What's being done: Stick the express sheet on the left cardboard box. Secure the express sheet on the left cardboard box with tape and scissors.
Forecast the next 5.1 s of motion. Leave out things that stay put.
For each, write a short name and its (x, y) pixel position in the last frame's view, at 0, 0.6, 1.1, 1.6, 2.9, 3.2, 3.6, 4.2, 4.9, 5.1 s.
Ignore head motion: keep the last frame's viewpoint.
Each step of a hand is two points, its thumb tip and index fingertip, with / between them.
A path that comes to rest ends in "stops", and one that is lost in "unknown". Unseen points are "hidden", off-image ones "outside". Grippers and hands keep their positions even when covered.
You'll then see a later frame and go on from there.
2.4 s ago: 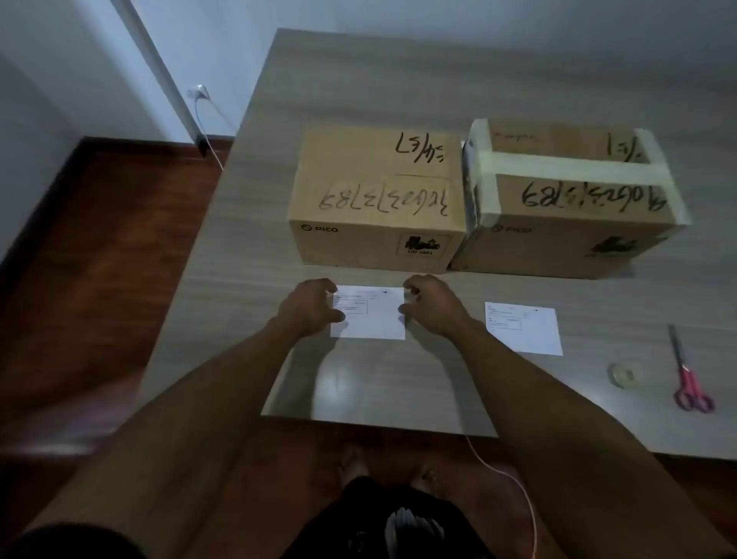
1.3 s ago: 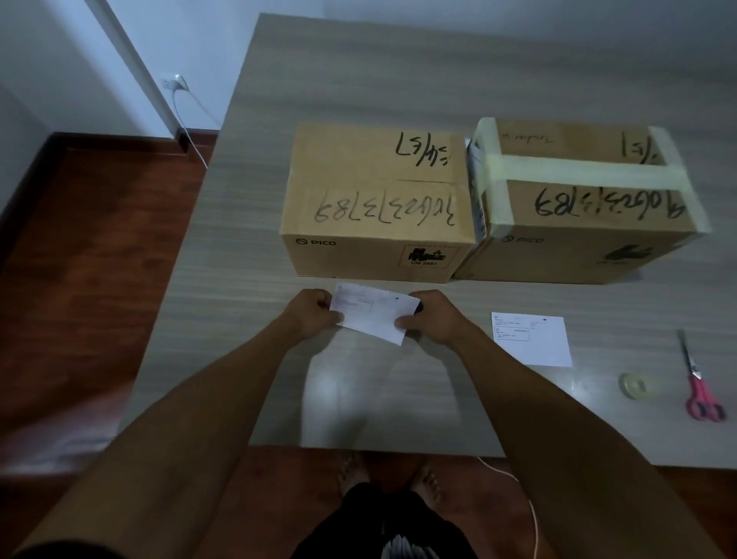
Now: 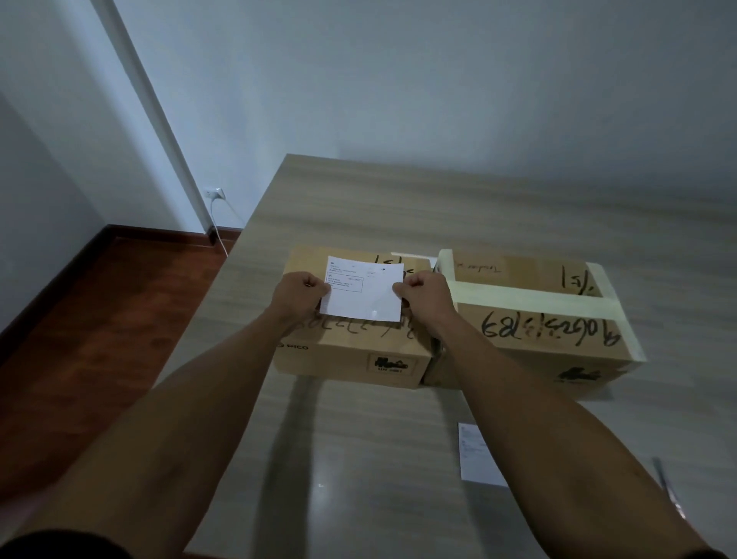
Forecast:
roll of clear tape: hidden hidden hidden hidden (624, 525) (619, 524) (556, 486) (369, 442) (335, 454) (339, 450)
pink-handled scissors: (670, 490) (670, 490) (670, 490) (670, 490) (693, 525) (697, 532) (641, 505) (435, 467) (385, 459) (383, 457)
left hand: (325, 287)/(320, 298) (317, 294)/(309, 291) (330, 282)/(324, 288) (457, 316)/(450, 323) (637, 552)/(627, 530) (631, 547)/(619, 524) (570, 510)/(557, 489) (374, 462)/(367, 447) (346, 457)/(332, 449) (348, 454)/(335, 445)
right hand: (397, 289)/(404, 296) (384, 296)/(392, 303) (396, 274)/(400, 290) (528, 340)/(525, 356) (690, 538)/(704, 547) (686, 540)/(703, 558) (623, 519)/(640, 531) (428, 483)/(445, 482) (389, 472)/(404, 471) (395, 455)/(402, 458)

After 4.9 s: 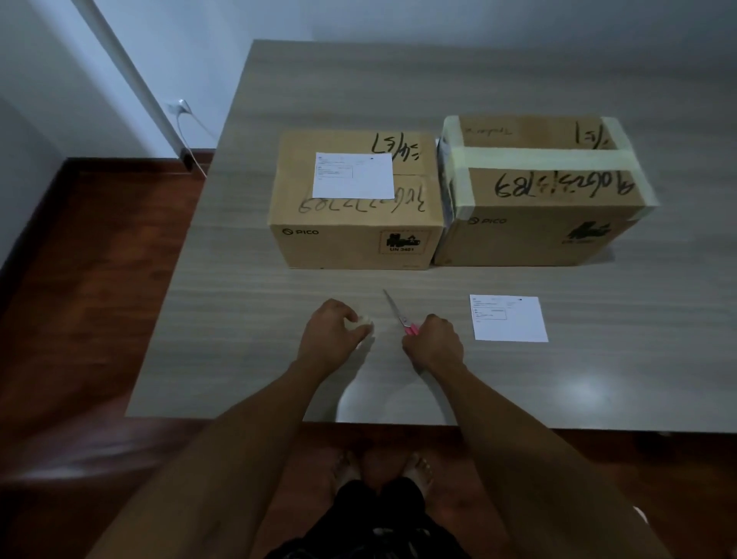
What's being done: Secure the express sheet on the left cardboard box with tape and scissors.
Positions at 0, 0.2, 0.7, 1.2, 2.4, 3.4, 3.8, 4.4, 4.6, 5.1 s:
roll of clear tape: (358, 327) (362, 323) (378, 246) (389, 224) (394, 215) (390, 270) (374, 312) (362, 311) (356, 289) (355, 254)
pink-handled scissors: (407, 324) (405, 320) (418, 341) (418, 341) (418, 341) (418, 341) (413, 337) (418, 323) (420, 303) (436, 257)
left hand: (369, 326)/(355, 323) (371, 323)/(358, 317) (383, 263)/(369, 251) (405, 234)/(376, 193) (410, 187)/(402, 165) (403, 266)/(394, 222) (385, 300)/(378, 259) (371, 301)/(367, 261) (368, 284)/(365, 242) (360, 255)/(371, 218)
right hand: (409, 339)/(423, 338) (414, 323)/(420, 325) (396, 233)/(394, 226) (396, 207)/(393, 209) (404, 149)/(401, 153) (430, 251)/(422, 257) (420, 338)/(424, 335) (425, 345)/(438, 337) (429, 333)/(449, 324) (449, 278)/(449, 281)

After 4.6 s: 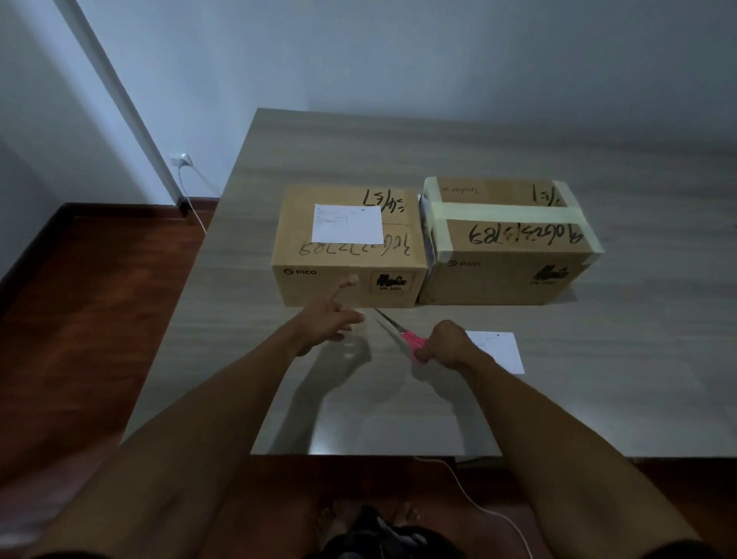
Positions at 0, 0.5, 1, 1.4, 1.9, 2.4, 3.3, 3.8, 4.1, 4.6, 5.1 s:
roll of clear tape: (352, 322) (349, 290) (365, 290) (367, 294) (351, 344) (350, 370) stops
pink-handled scissors: (408, 334) (418, 291) (418, 286) (415, 291) (406, 341) (394, 366) stops
left hand: (362, 318)/(359, 281) (355, 292)/(364, 260) (369, 295)/(382, 265) (372, 303)/(381, 263) (361, 356)/(353, 304) (362, 374)/(353, 322) (359, 310)/(349, 249) (363, 274)/(355, 212) (341, 250)/(316, 243) (366, 229)/(370, 236) (330, 211)/(327, 221)
right hand: (416, 365)/(434, 356) (433, 312)/(432, 315) (435, 306)/(441, 307) (436, 310)/(446, 308) (415, 359)/(439, 355) (396, 395)/(412, 380) (369, 272)/(365, 280) (366, 231)/(368, 237) (378, 221)/(382, 234) (385, 229)/(388, 238) (353, 213)/(366, 224)

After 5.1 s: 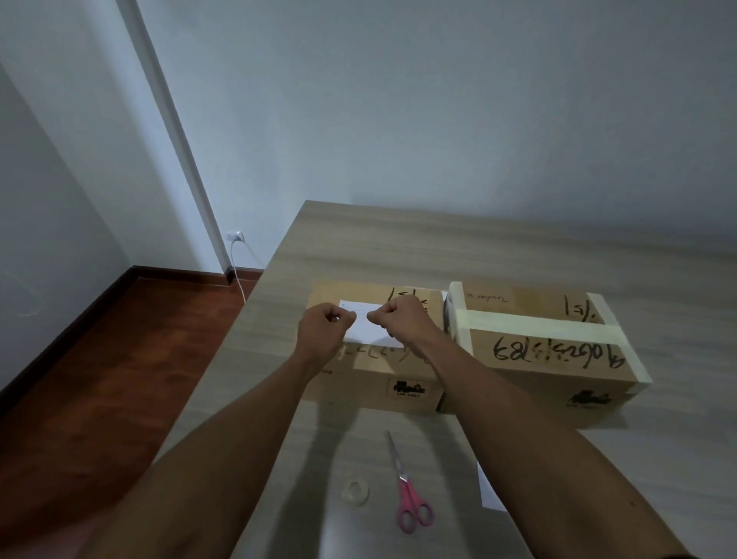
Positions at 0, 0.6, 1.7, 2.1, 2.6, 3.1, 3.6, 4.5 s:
left hand: (351, 315)/(347, 325) (335, 293)/(329, 305) (340, 296)/(332, 308) (340, 299)/(323, 305) (332, 298)/(322, 298) (335, 327)/(333, 324) (354, 426)/(350, 426) (358, 507)/(353, 493)
right hand: (373, 319)/(385, 329) (352, 297)/(363, 296) (354, 304)/(363, 303) (358, 310)/(364, 308) (373, 306)/(367, 312) (400, 331)/(400, 340) (415, 420)/(412, 428) (412, 505)/(410, 497)

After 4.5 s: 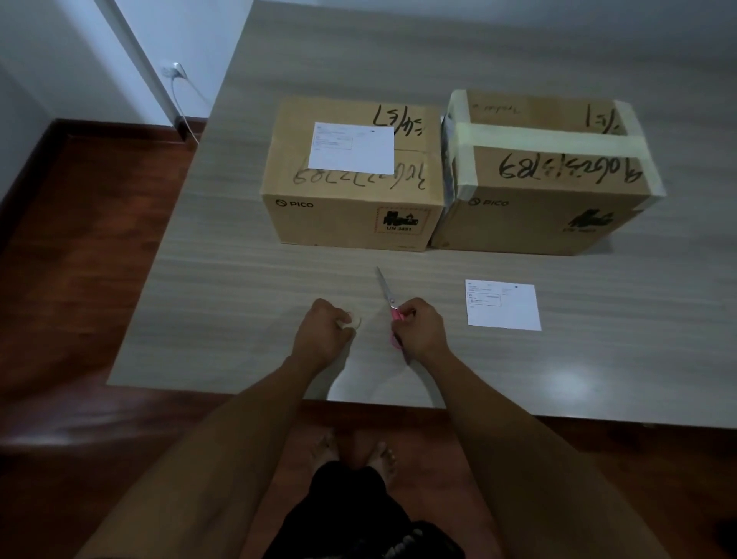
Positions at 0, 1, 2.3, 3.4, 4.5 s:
roll of clear tape: (349, 323) (362, 239) (354, 257) (368, 262) (361, 299)
left hand: (350, 332)/(345, 322) (356, 255)/(358, 246) (369, 243)/(352, 266) (380, 265)/(384, 224) (371, 298)/(366, 257)
right hand: (403, 327)/(400, 320) (379, 232)/(377, 231) (386, 217)/(396, 238) (390, 216)/(388, 224) (397, 348)/(415, 329)

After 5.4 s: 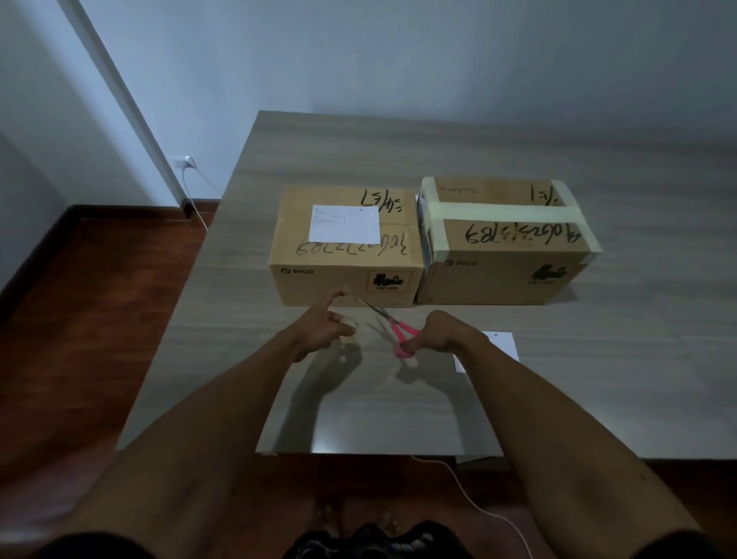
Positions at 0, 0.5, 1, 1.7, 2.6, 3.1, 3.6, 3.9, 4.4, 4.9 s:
roll of clear tape: (347, 328) (338, 315) (343, 321) (339, 347) (371, 326) (380, 296) (378, 287) stops
pink-handled scissors: (396, 327) (391, 316) (389, 318) (398, 346) (400, 367) stops
left hand: (351, 331)/(350, 294) (342, 320)/(349, 282) (344, 331)/(361, 292) (344, 349)/(341, 299) (373, 329)/(358, 268) (384, 298)/(378, 236) (380, 291)/(369, 229) (378, 292)/(367, 231) (382, 289)/(369, 228) (385, 289)/(371, 228)
right hand: (399, 352)/(427, 346) (400, 339)/(402, 339) (401, 340)/(403, 337) (407, 367)/(425, 353) (388, 299)/(375, 288) (376, 256)/(369, 257) (372, 252)/(373, 253) (378, 248)/(371, 250) (366, 250)/(364, 252) (372, 248)/(372, 249)

